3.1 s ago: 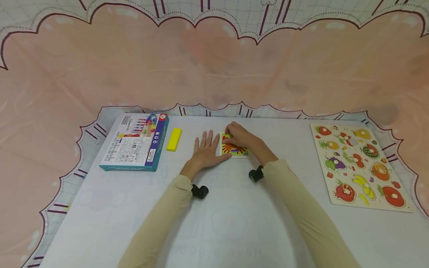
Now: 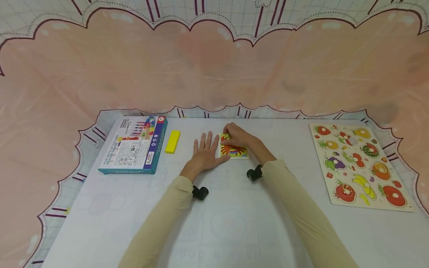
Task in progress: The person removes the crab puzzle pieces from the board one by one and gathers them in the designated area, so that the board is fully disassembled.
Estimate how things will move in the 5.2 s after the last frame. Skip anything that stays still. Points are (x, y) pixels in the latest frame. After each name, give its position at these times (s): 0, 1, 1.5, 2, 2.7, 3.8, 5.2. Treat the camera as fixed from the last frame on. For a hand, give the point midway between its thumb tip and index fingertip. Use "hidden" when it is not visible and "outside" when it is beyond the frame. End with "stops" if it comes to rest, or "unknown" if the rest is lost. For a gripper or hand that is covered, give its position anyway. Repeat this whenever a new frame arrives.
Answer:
crab claw puzzle piece: (224, 138) (224, 137) (224, 137) (224, 136) (234, 128) (252, 137) (251, 138)
right hand: (218, 139) (219, 137) (218, 137) (219, 135) (230, 124) (246, 134) (245, 131)

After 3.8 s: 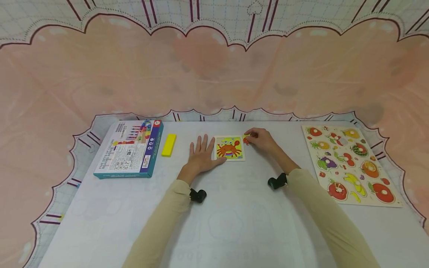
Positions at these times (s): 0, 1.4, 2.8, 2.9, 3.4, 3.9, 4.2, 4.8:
right hand: (241, 136) (240, 133) (219, 142) stops

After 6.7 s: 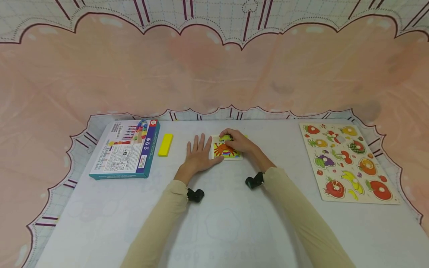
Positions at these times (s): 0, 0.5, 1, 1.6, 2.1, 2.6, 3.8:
crab eyes puzzle piece: (226, 138) (226, 138) (225, 138) (225, 138) (228, 132) (254, 132) (254, 136)
right hand: (218, 140) (217, 140) (217, 139) (218, 140) (221, 132) (249, 131) (248, 134)

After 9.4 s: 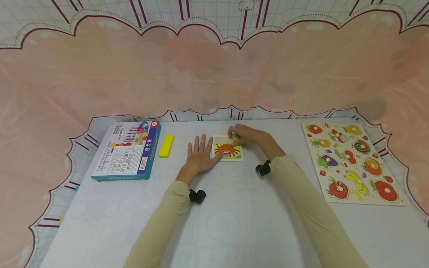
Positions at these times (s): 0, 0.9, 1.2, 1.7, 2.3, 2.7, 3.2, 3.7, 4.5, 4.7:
crab claw puzzle piece: (235, 138) (236, 138) (237, 135) (268, 134) (271, 138) stops
right hand: (226, 142) (226, 140) (230, 136) (260, 132) (263, 136) (257, 132) (219, 143) (216, 146) stops

